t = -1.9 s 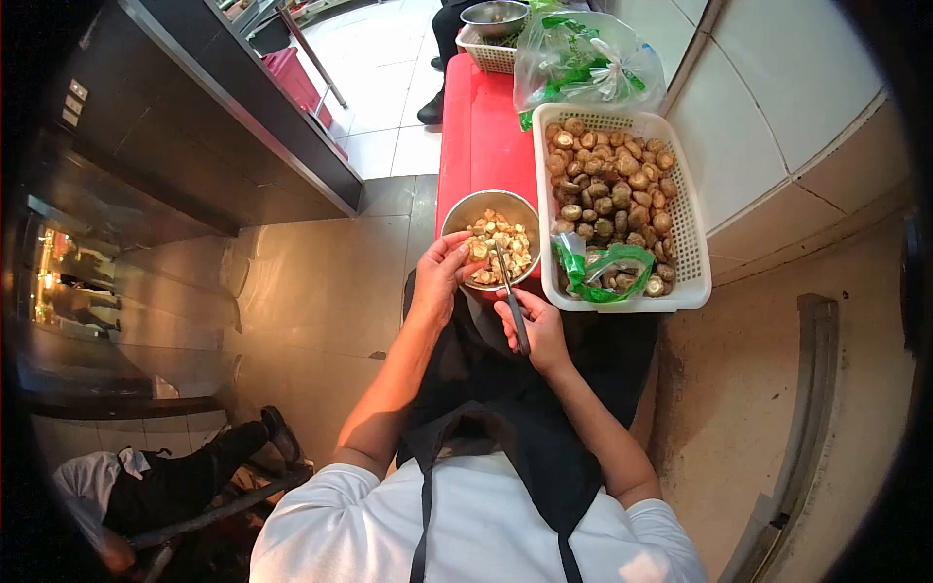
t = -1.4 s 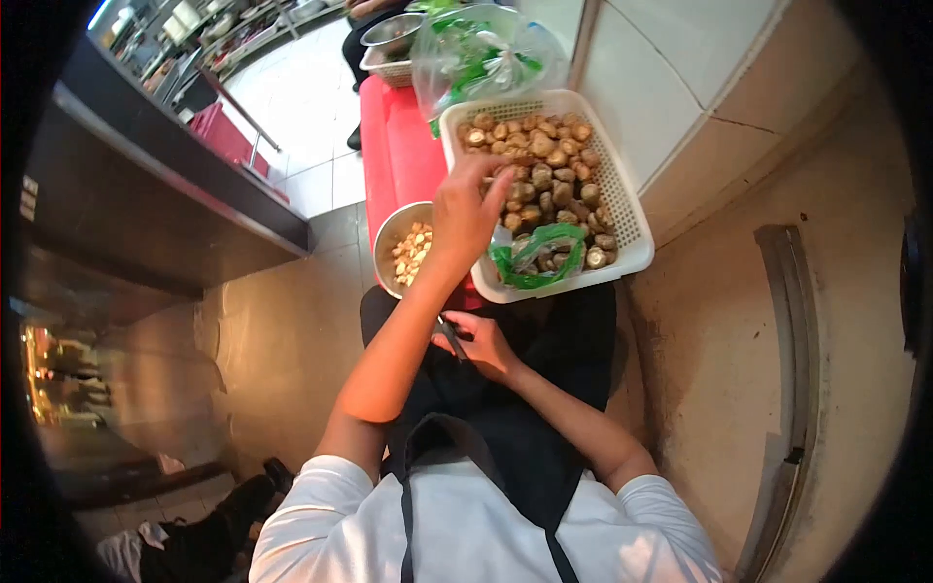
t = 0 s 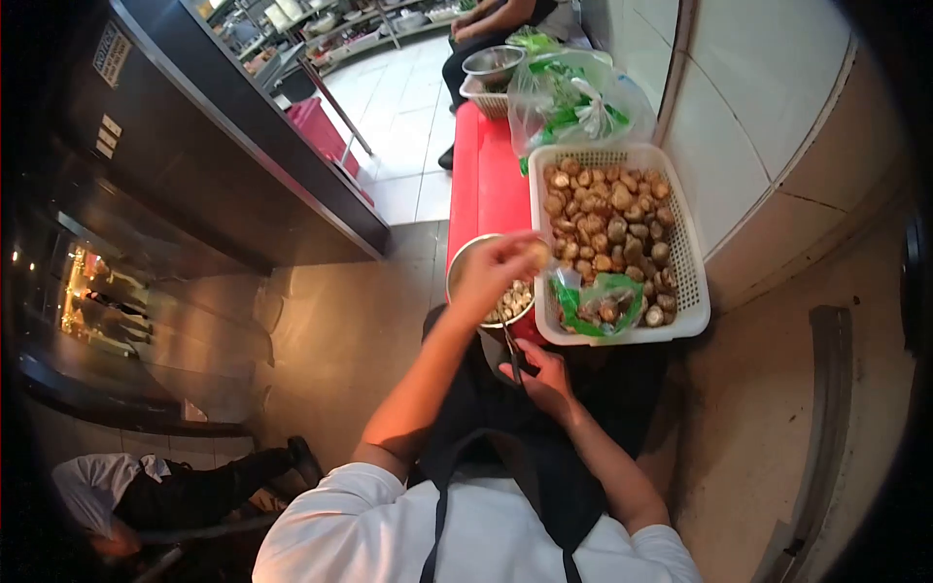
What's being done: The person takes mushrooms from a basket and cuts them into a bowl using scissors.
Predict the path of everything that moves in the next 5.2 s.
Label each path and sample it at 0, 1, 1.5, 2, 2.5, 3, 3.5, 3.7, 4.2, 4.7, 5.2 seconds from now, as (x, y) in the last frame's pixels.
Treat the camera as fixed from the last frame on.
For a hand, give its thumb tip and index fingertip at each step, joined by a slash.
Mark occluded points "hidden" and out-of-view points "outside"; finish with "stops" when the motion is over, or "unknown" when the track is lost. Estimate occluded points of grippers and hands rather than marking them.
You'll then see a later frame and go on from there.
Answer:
black-handled scissors: (512, 351) (505, 332) (506, 331) (525, 353) (521, 349) (516, 367) (517, 371) (519, 364) (510, 348) (487, 322) (495, 322)
brown shiitake mushroom: (538, 255) (487, 294) (478, 282) hidden hidden hidden hidden hidden hidden hidden hidden
brown shiitake mushroom: hidden hidden hidden hidden hidden hidden hidden hidden (503, 259) (471, 282) (480, 285)
left hand: (533, 258)/(539, 235) (476, 288)/(483, 282) (467, 276)/(473, 270) (495, 183)/(491, 168) (497, 183)/(499, 179) (579, 315)/(599, 311) (590, 327)/(591, 322) (584, 319)/(587, 316) (496, 254)/(502, 247) (461, 286)/(459, 271) (474, 292)/(473, 282)
right hand: (503, 368)/(514, 341) (506, 352)/(517, 322) (496, 355)/(513, 333) (514, 376)/(530, 350) (513, 372)/(526, 347) (509, 379)/(517, 351) (512, 383)/(522, 357) (514, 382)/(524, 355) (511, 374)/(522, 344) (484, 350)/(501, 321) (492, 345)/(508, 318)

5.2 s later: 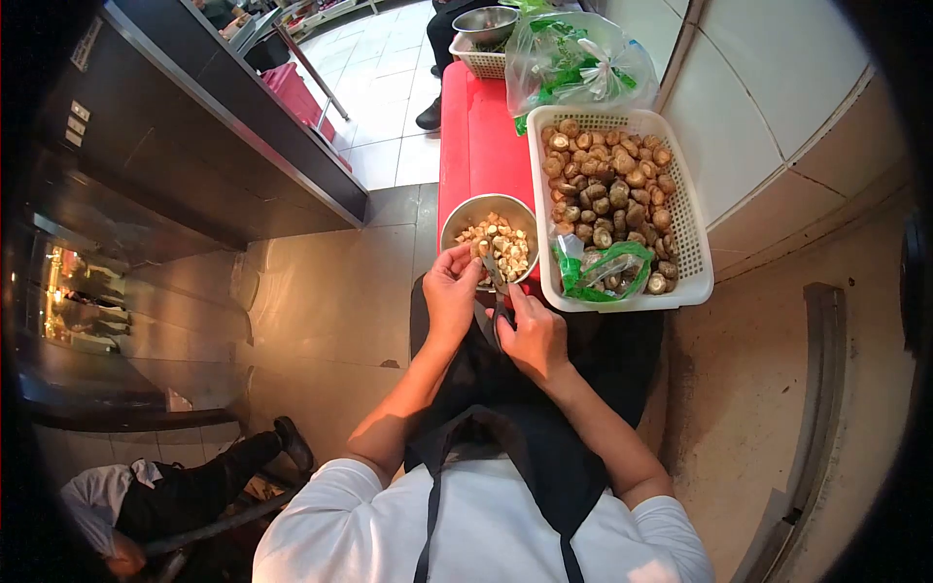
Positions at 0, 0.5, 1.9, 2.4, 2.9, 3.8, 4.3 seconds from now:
black-handled scissors: (499, 289) (499, 292) (524, 345) (526, 332) (517, 325) (502, 295) (502, 293)
brown shiitake mushroom: hidden hidden hidden hidden (513, 218) (483, 261) (478, 257)
left hand: (475, 257)/(473, 247) (471, 253)/(467, 239) (601, 286)/(603, 284) (598, 287)/(601, 281) (519, 223)/(519, 205) (476, 262)/(480, 249) (472, 252)/(479, 245)
right hand: (496, 314)/(512, 285) (491, 317)/(503, 291) (510, 334)/(503, 328) (511, 332)/(506, 321) (505, 343)/(511, 316) (499, 327)/(518, 294) (501, 320)/(513, 295)

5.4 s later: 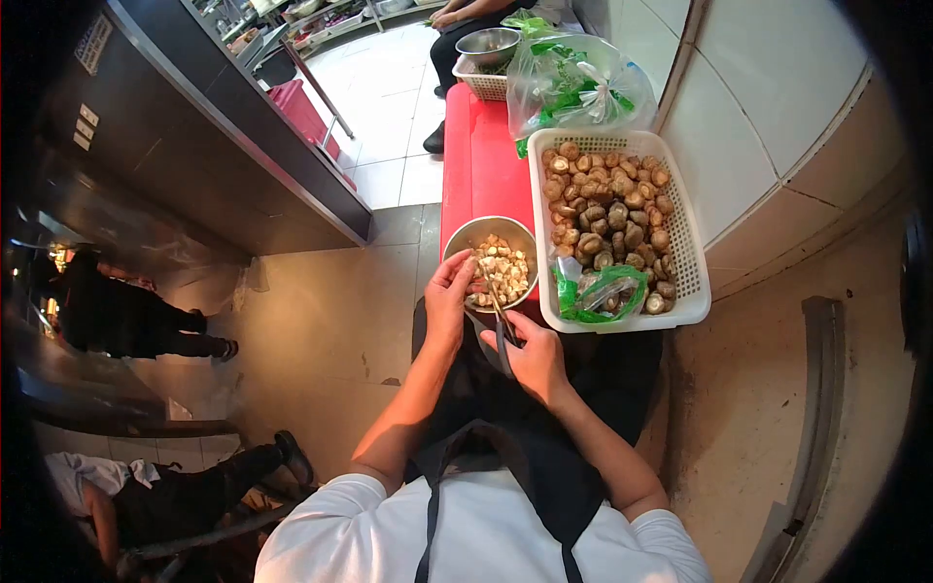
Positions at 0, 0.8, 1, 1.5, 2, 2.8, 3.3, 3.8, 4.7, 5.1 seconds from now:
black-handled scissors: (500, 313) (504, 318) (500, 316) (505, 343) hidden hidden hidden hidden (483, 308) (487, 302)
brown shiitake mushroom: (477, 265) (479, 263) (475, 240) hidden hidden hidden hidden hidden hidden hidden
left hand: (468, 261)/(472, 253) (474, 261)/(479, 252) (467, 238)/(475, 229) (584, 210)/(583, 199) (622, 295)/(622, 284) (611, 300)/(613, 291) (626, 300)/(621, 294) (617, 301)/(617, 295) (447, 265)/(454, 253) (456, 266)/(464, 259)
right hand: (488, 336)/(505, 320) (490, 325)/(490, 328) (489, 323)/(492, 328) (488, 350)/(503, 327) (507, 365)/(522, 364) (508, 362)/(521, 360) (512, 358)/(528, 356) (507, 358)/(504, 349) (478, 336)/(496, 307) (486, 333)/(500, 305)

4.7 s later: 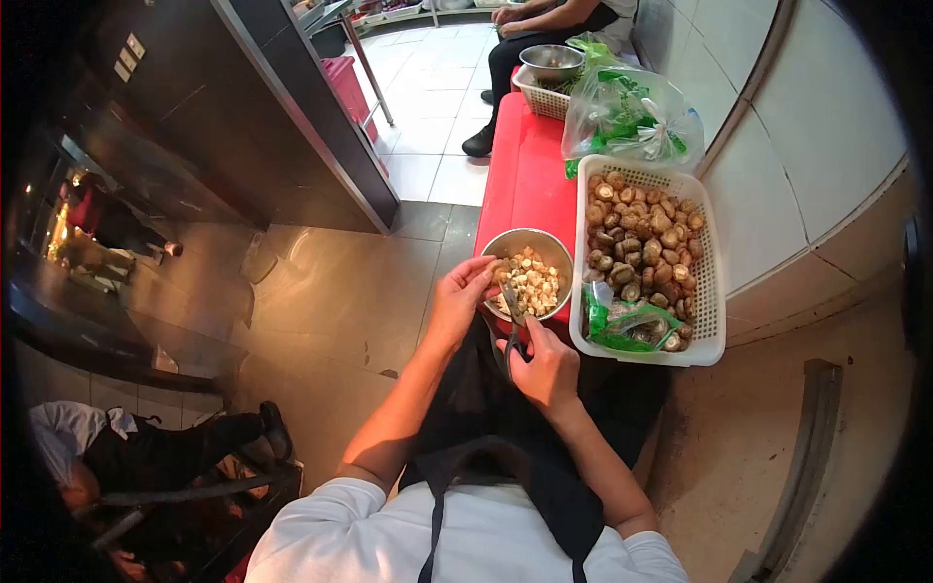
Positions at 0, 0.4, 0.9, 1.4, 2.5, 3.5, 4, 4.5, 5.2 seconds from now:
black-handled scissors: (516, 318) (519, 312) (520, 319) (541, 335) hidden (545, 322) (539, 324) (533, 322) (538, 332)
brown shiitake mushroom: (499, 273) (505, 275) (515, 275) (532, 257) hidden hidden hidden hidden hidden
brown shiitake mushroom: hidden hidden hidden hidden hidden (529, 258) (528, 276) (521, 267) (513, 279)
left hand: (488, 269)/(496, 258) (495, 272)/(503, 265) (507, 275)/(509, 269) (529, 253)/(528, 247) (653, 322)/(652, 313) (517, 258)/(527, 239) (518, 281)/(524, 260) (513, 272)/(518, 254) (517, 292)/(520, 270)
right hand: (506, 344)/(529, 318) (512, 342)/(531, 317) (506, 333)/(518, 331) (535, 337)/(522, 343) (526, 365)/(528, 360) (529, 350)/(552, 329) (526, 348)/(556, 318) (521, 343)/(541, 327) (528, 333)/(518, 341)

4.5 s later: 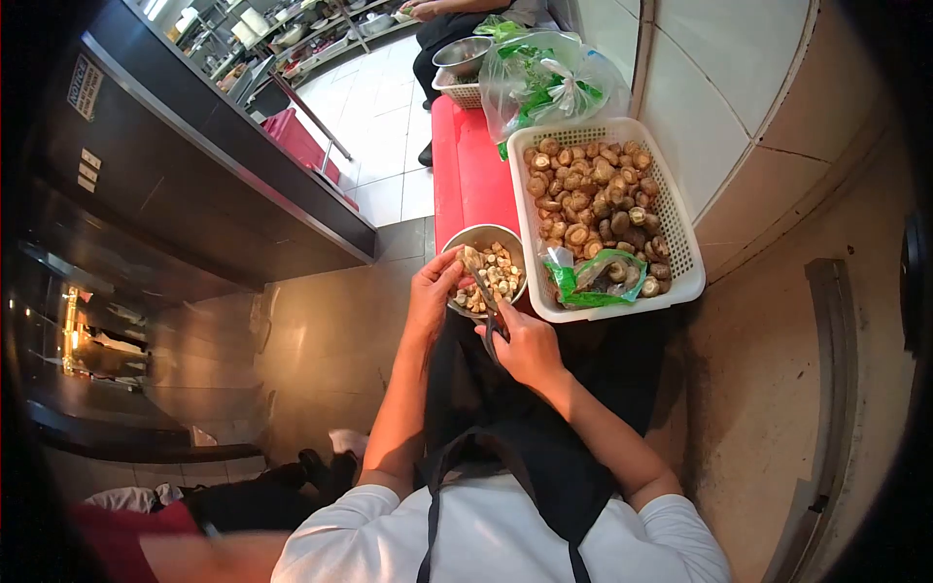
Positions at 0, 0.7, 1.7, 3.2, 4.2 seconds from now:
black-handled scissors: (490, 306) (495, 314) (520, 359) (483, 310) (491, 312)
brown shiitake mushroom: hidden hidden hidden (449, 262) (467, 271)
left hand: (460, 265)/(463, 247) (472, 283)/(470, 261) (590, 287)/(590, 286) (440, 261)/(449, 248) (463, 271)/(468, 262)
right hand: (482, 329)/(500, 309) (483, 318)/(480, 328) (501, 345)/(500, 350) (478, 341)/(497, 306) (484, 333)/(499, 308)

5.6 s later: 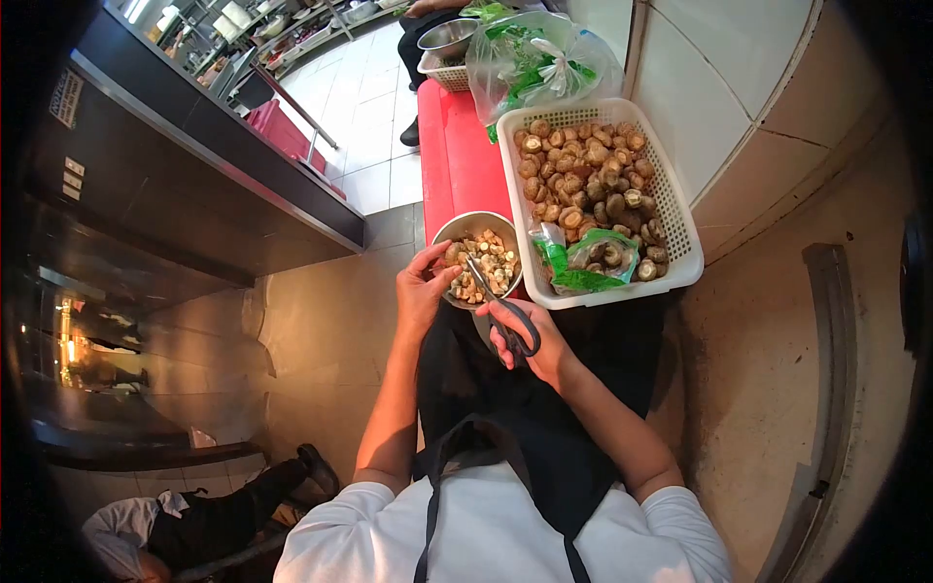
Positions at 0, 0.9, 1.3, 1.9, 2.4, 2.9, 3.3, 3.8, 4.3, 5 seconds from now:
black-handled scissors: (496, 303) (499, 301) (498, 329) (505, 329) (511, 329) (486, 308) (496, 302) (501, 297) (503, 326) (518, 342)
brown shiitake mushroom: hidden hidden hidden hidden hidden (448, 259) (471, 267) (456, 259) hidden hidden
left hand: (458, 270)/(449, 243) (451, 260)/(445, 240) (536, 172)/(529, 156) (600, 275)/(598, 273) (548, 241)/(544, 207) (436, 258)/(447, 248) (460, 266)/(470, 257) (444, 257)/(450, 249) (555, 168)/(552, 156) (597, 262)/(595, 257)
right hand: (497, 301)/(483, 317) (506, 290)/(486, 309) (495, 309)/(478, 328) (507, 339)/(498, 351) (500, 337)/(494, 326) (487, 337)/(498, 303) (498, 331)/(513, 296) (496, 300)/(486, 313) (493, 327)/(487, 336) (498, 336)/(498, 339)

